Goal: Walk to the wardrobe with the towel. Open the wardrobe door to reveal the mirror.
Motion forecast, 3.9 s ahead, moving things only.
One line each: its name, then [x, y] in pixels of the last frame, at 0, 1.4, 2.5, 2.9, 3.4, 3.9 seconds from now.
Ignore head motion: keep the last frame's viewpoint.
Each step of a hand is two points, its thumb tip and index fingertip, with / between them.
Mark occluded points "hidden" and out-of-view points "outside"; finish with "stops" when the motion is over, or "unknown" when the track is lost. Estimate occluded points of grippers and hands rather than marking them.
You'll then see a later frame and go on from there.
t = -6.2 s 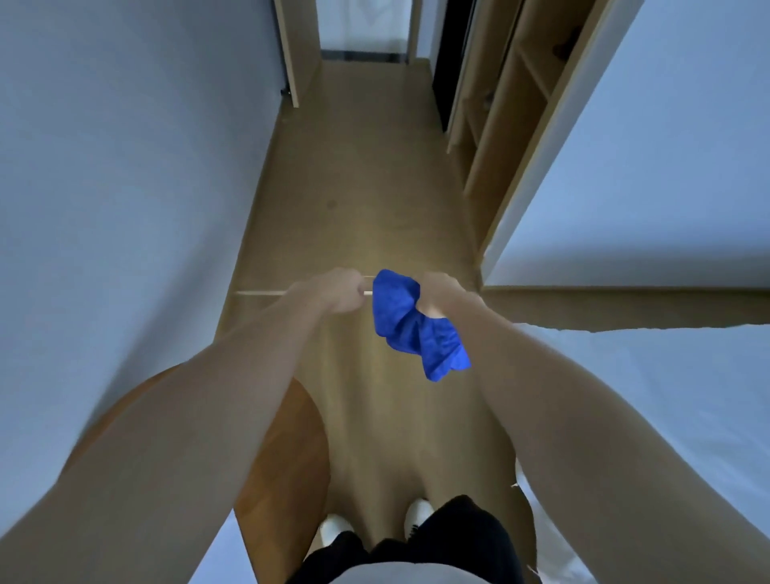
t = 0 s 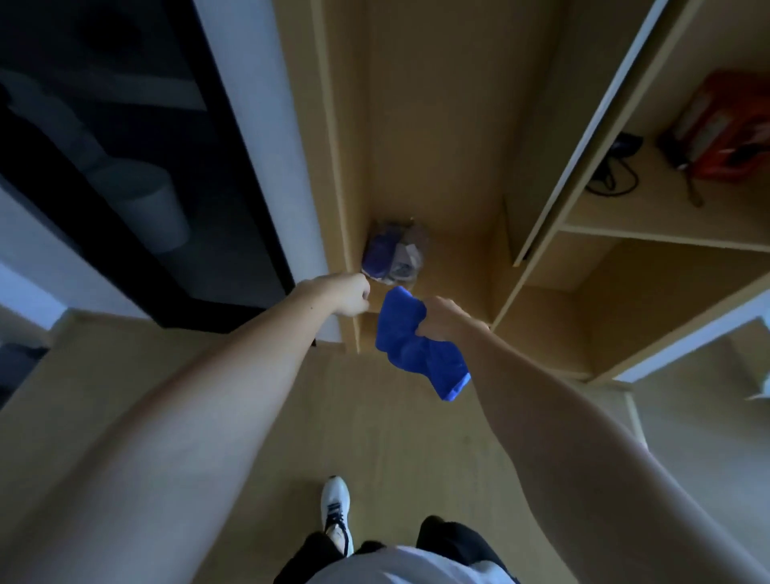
blue towel: [416, 347] [663, 231] [645, 203] [644, 212] stops
framed full-length mirror door: [577, 114] [577, 114] [577, 114] [577, 114] [577, 114] outside
left hand: [360, 306]/[357, 314] [637, 190]/[636, 191] [620, 178]/[617, 180] [641, 167]/[636, 171] [590, 141]/[582, 146] [584, 89]/[580, 90]
right hand: [417, 327]/[419, 323] [698, 207]/[685, 200] [628, 224]/[629, 208] [668, 185]/[655, 183] [627, 127]/[616, 124] [620, 87]/[619, 80]

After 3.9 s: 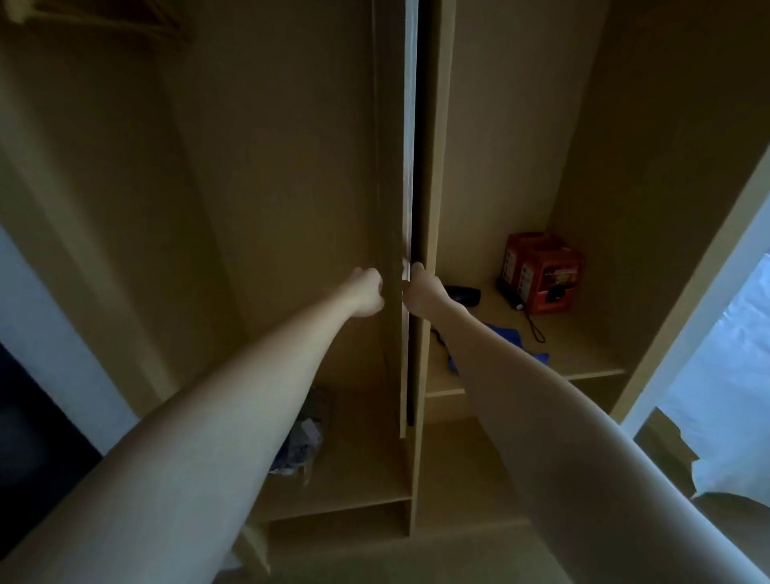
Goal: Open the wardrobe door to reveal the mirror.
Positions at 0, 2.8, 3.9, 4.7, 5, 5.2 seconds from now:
framed full-length mirror door: [399, 193] [444, 254] [456, 256] [433, 246] [431, 248] [426, 247]
left hand: [375, 299]/[376, 296] [401, 417]/[395, 415] [429, 368]/[426, 371] [453, 330]/[451, 334] [455, 327]/[452, 330] [453, 322]/[450, 327]
right hand: [411, 288]/[412, 279] [433, 414]/[443, 373] [536, 385]/[537, 360] [555, 329]/[542, 321] [545, 322]/[534, 311] [542, 320]/[529, 309]

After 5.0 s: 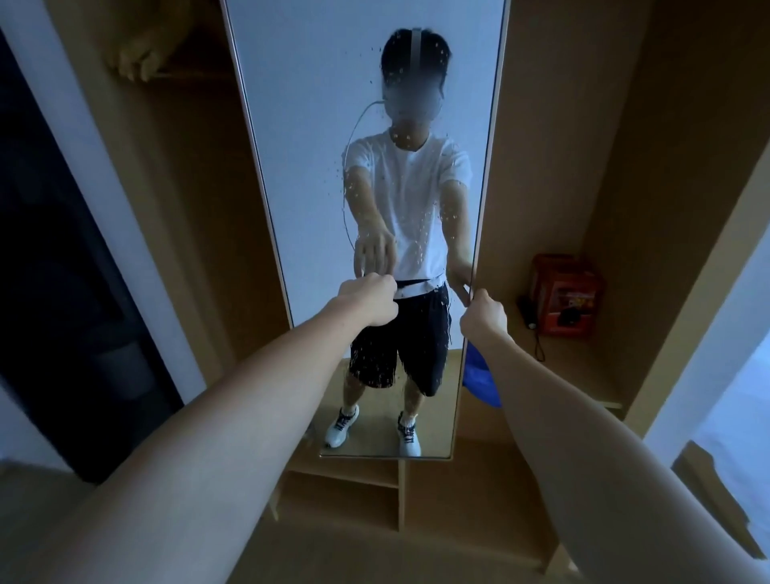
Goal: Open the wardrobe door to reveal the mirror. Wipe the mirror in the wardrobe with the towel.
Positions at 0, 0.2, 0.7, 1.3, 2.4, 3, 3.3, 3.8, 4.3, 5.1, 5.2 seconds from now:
framed full-length mirror door: [378, 238] [376, 238] [371, 239] [378, 240] [380, 223] [385, 232] stops
left hand: [381, 301]/[382, 304] [380, 297]/[381, 301] [381, 297]/[382, 298] [376, 299]/[376, 305] [332, 260]/[341, 234] [343, 251]/[353, 219] [353, 254]/[358, 223] [348, 252]/[352, 245] [405, 306]/[411, 293] [503, 346]/[505, 339] [498, 344]/[497, 336]
right hand: [480, 317]/[477, 307] [481, 316]/[476, 306] [470, 316]/[471, 304] [474, 321]/[474, 303] [399, 277]/[399, 235] [403, 267]/[401, 220] [402, 263]/[403, 220] [400, 270]/[405, 243] [455, 346]/[461, 330] [532, 376]/[532, 355] [525, 374]/[523, 359]

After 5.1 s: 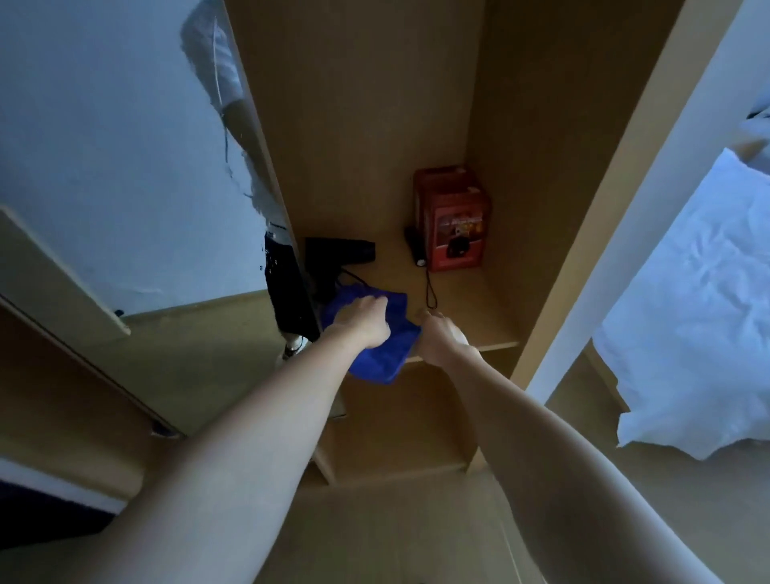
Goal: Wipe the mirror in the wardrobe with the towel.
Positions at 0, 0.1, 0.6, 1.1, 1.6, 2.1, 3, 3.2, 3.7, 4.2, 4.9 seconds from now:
blue towel: [378, 335] [378, 335] [374, 332] [396, 318] [409, 321] [428, 356] [266, 421] [209, 394] [60, 193] outside outside
framed full-length mirror door: [150, 205] [150, 205] [150, 205] [150, 205] [150, 205] [150, 205] [150, 205] [150, 205] [150, 205] [150, 205] [141, 180]
left hand: [378, 318]/[381, 305] [373, 314]/[373, 300] [354, 314]/[354, 307] [359, 313]/[360, 309] [365, 315]/[367, 303] [370, 316]/[372, 303] outside outside outside outside unknown
right hand: [419, 343]/[417, 314] [412, 341]/[409, 319] [370, 363]/[380, 324] [384, 355]/[383, 318] [406, 329]/[400, 303] [411, 321]/[422, 312] [131, 395]/[182, 377] [3, 381]/[79, 352] outside outside unknown

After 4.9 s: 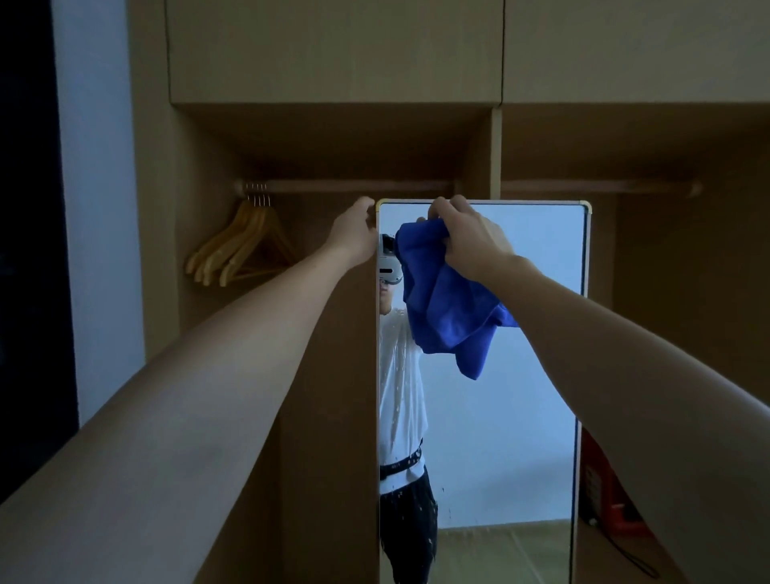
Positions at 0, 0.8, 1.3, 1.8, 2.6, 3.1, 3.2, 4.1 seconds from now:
blue towel: [449, 293] [444, 279] [439, 281] [438, 291] [452, 277] [453, 278] [450, 291] [476, 267]
left hand: [377, 225]/[374, 200] [374, 218]/[384, 197] [372, 219]/[382, 195] [377, 220]/[385, 199] [374, 222]/[386, 202] [376, 230]/[387, 203] [377, 229]/[386, 202] [381, 221]/[397, 200]
right hand: [451, 239]/[436, 219] [420, 238]/[430, 220] [429, 231]/[416, 211] [422, 240]/[408, 229] [442, 228]/[429, 215] [444, 226]/[434, 212] [439, 241]/[433, 228] [464, 212]/[453, 198]

